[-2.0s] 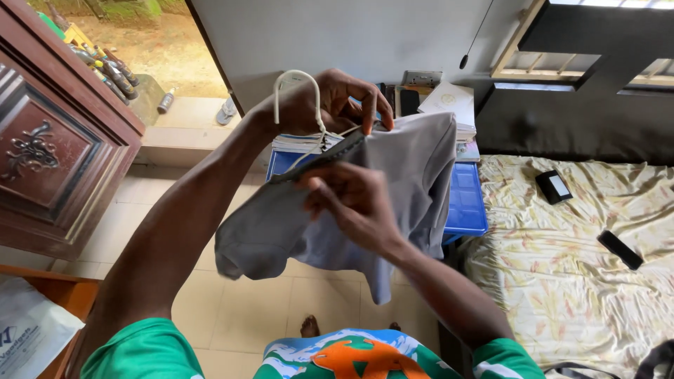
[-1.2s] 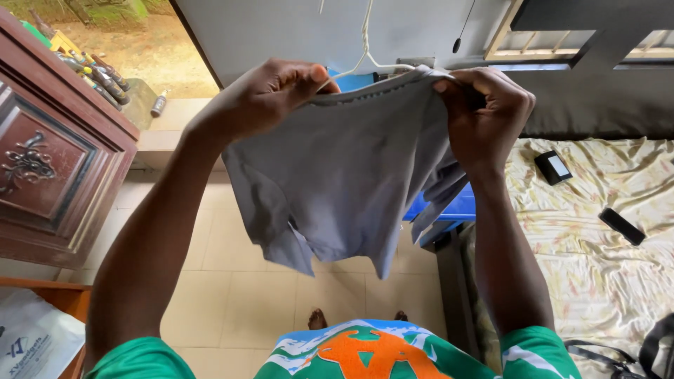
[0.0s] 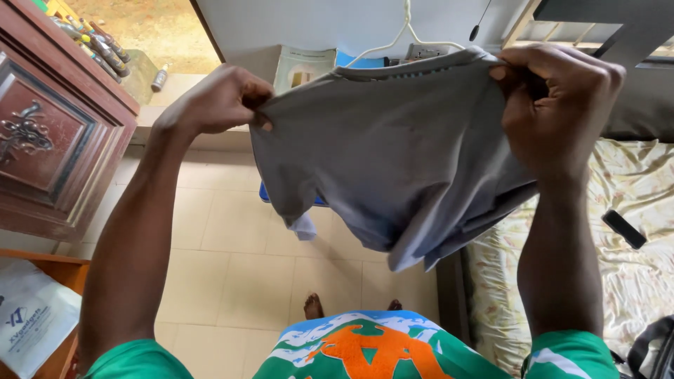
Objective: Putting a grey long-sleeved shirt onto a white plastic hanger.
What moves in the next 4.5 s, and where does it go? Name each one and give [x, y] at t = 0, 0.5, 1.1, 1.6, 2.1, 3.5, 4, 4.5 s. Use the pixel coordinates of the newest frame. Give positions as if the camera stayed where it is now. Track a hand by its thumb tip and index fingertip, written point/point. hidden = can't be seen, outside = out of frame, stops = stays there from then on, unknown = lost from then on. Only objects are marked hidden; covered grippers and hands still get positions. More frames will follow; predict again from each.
grey long-sleeved shirt: [384, 147] [394, 151] [409, 154] [380, 149] [366, 154] [367, 171] [379, 168] [388, 165]
white hanger: [406, 38] [445, 42] [448, 54] [430, 51] [418, 58] [399, 82] [430, 71] [438, 66]
left hand: [262, 126]/[265, 111] [255, 64]/[273, 42] [323, 98]/[341, 90] [293, 70]/[313, 62] [277, 83]/[305, 67] [297, 104]/[304, 92] [289, 152]/[288, 128] [264, 135]/[284, 111]
right hand: [536, 84]/[501, 58] [545, 88]/[532, 73] [533, 87]/[528, 75] [512, 118]/[511, 105] [489, 133]/[487, 115] [493, 119]/[492, 108] [508, 95]/[495, 86] [525, 91]/[505, 77]

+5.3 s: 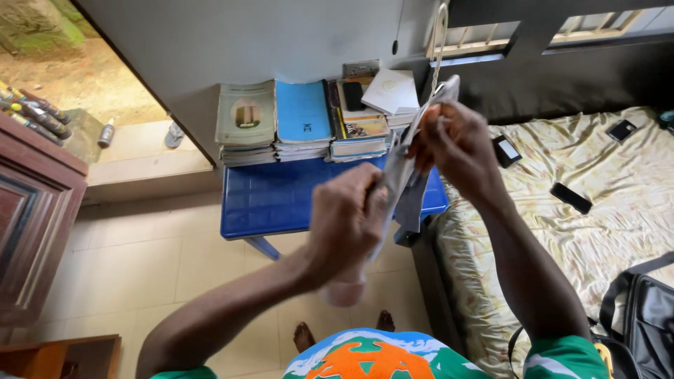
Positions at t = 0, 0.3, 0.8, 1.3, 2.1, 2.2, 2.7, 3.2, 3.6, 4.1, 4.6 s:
grey long-sleeved shirt: [400, 184] [422, 193] [483, 197] [468, 166] [463, 173] [460, 172] [418, 159] [392, 152] [407, 175] [432, 246] [481, 299]
white hanger: [433, 93] [480, 97] [502, 106] [524, 80] [494, 85] [492, 86] [462, 90] [450, 111] [477, 156] [515, 237] [589, 297]
left hand: [384, 190]/[381, 187] [492, 222]/[476, 213] [455, 101]/[461, 98] [457, 112]/[464, 91] [423, 107]/[431, 93] [423, 106]/[430, 93] [404, 107]/[405, 94] [400, 113]/[401, 101] [419, 132]/[423, 124] [457, 187]/[465, 179] [510, 232]/[519, 232]
right hand: [429, 108]/[421, 132] [464, 146]/[465, 129] [530, 132]/[522, 110] [546, 89]/[559, 80] [543, 117]/[529, 87] [539, 118]/[527, 90] [513, 121]/[506, 100] [492, 162]/[491, 133] [503, 217]/[505, 194] [535, 307]/[544, 290] outside/[630, 366]

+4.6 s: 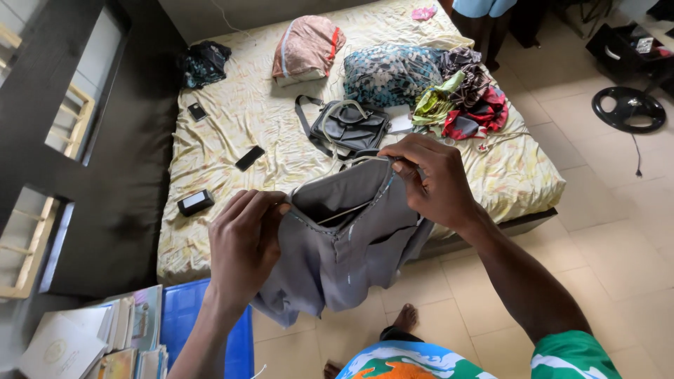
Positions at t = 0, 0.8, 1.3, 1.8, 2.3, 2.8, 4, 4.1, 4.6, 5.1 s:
grey long-sleeved shirt: [342, 242] [452, 138] [467, 115] [447, 131] [490, 171] [538, 212] outside outside outside outside
white hanger: [339, 164] [473, 91] [492, 74] [485, 95] [539, 142] [614, 183] outside outside outside outside
left hand: [281, 209]/[282, 203] [427, 104]/[422, 99] [452, 87]/[452, 73] [447, 94]/[447, 89] [503, 126]/[516, 124] [576, 161]/[591, 164] outside outside outside outside
right hand: [400, 163]/[385, 153] [516, 107]/[507, 93] [539, 94]/[532, 79] [525, 122]/[520, 106] [561, 172]/[564, 171] [633, 223]/[639, 213] outside outside outside outside

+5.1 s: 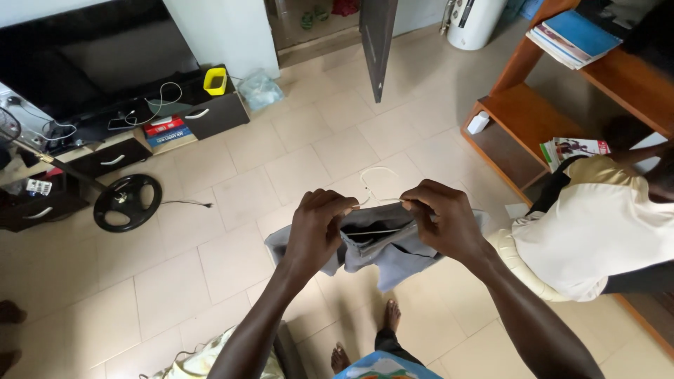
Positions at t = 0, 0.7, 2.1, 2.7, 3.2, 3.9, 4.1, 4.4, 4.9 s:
grey long-sleeved shirt: [379, 247] [393, 191] [346, 121] [349, 94] [389, 71] [382, 42] [376, 38] [377, 41] [357, 25]
white hanger: [373, 201] [387, 135] [341, 74] [348, 59] [383, 32] [377, 16] [374, 10] [375, 5] outside
left hand: [333, 219]/[355, 205] [356, 154]/[372, 138] [313, 89]/[326, 77] [323, 69]/[334, 60] [359, 49]/[370, 36] [359, 37]/[365, 20] [354, 31]/[362, 14] [355, 25]/[361, 10] [334, 8]/outside
right hand: [412, 207]/[404, 200] [424, 141]/[417, 133] [369, 77]/[367, 73] [375, 63]/[373, 58] [412, 37]/[407, 30] [404, 17]/[400, 11] [398, 12]/[395, 5] [398, 8]/[395, 2] outside

